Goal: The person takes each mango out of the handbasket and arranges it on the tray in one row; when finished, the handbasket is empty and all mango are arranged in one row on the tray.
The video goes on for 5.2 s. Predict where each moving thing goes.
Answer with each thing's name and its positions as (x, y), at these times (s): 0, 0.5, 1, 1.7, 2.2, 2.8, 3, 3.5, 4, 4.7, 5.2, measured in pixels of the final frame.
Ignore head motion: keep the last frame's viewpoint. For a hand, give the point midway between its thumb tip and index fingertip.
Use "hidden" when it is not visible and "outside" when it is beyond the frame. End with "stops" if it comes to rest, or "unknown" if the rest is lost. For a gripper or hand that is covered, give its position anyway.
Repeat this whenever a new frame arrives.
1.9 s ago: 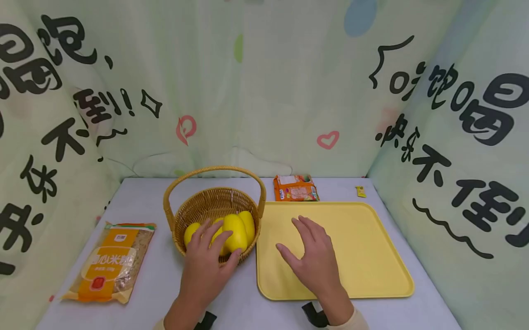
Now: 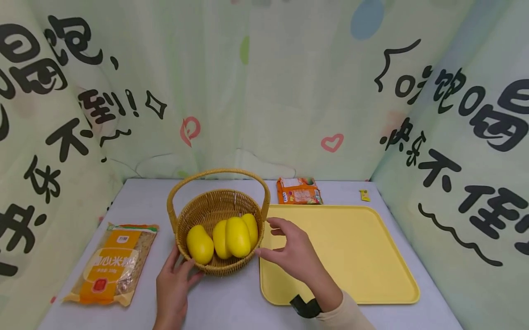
yellow mango: (238, 237) (238, 237) (235, 235) (233, 235) (246, 231) (271, 225) (277, 225) (286, 226) (282, 234) (278, 240) (277, 243)
right hand: (268, 234) (240, 229) (231, 235) (234, 234) (247, 230) (270, 224) (277, 223) (286, 223) (282, 231) (278, 237) (278, 240)

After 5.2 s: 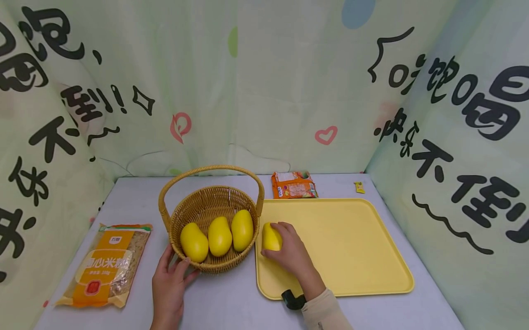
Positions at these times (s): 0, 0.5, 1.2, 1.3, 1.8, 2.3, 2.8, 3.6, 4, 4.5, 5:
right hand: (274, 236) (274, 236) (276, 227) (274, 226) (252, 225) (240, 226) (234, 231) (234, 233) (235, 234) stops

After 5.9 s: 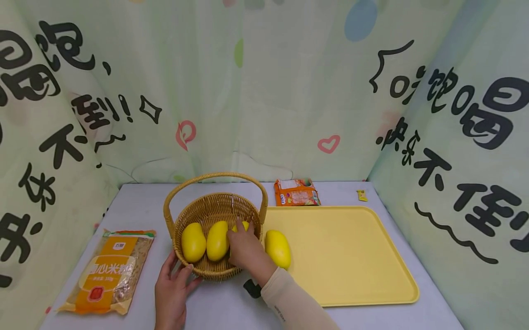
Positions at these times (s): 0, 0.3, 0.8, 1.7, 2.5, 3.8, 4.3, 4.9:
yellow mango: (241, 231) (240, 231) (234, 238) (237, 239) (252, 240) (301, 246) (313, 250) (309, 252)
right hand: (238, 244) (237, 245) (235, 244) (237, 241) (252, 243) (301, 246) (311, 249) (309, 251)

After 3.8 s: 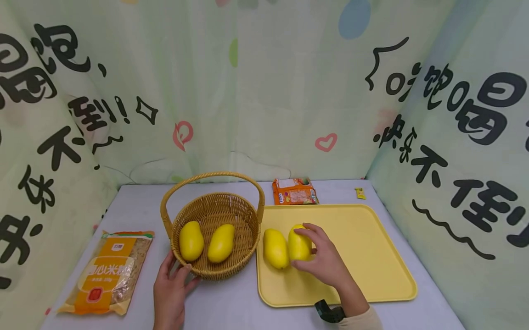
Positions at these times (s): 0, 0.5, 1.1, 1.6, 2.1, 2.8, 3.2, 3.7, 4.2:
yellow mango: (299, 245) (311, 249) (307, 250) (303, 249) stops
right hand: (299, 244) (309, 248) (307, 249) (302, 249) (299, 250) (299, 250) (307, 242) (312, 244) (303, 243)

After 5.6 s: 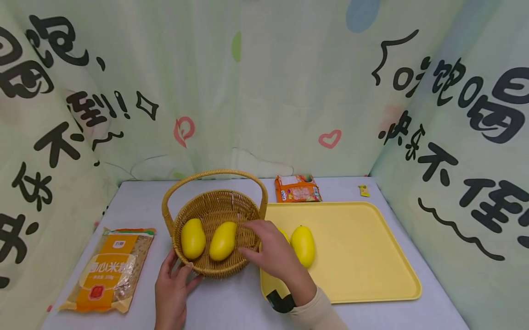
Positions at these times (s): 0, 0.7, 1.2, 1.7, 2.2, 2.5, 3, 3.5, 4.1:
right hand: (249, 236) (231, 235) (223, 239) (222, 244) (224, 247) (225, 247) (225, 249) (223, 247) (221, 240)

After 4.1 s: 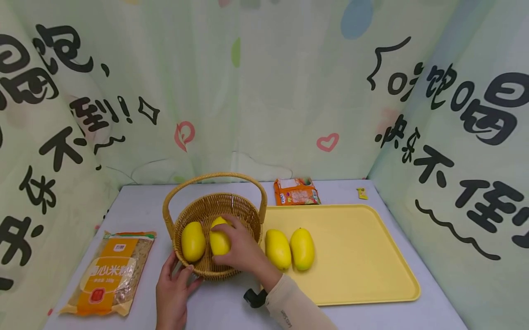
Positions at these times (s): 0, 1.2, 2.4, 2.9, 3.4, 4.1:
yellow mango: (221, 237) (236, 235) (261, 237) (269, 239) (283, 238) (308, 235)
right hand: (221, 242) (237, 240) (263, 240) (271, 240) (285, 240) (307, 235)

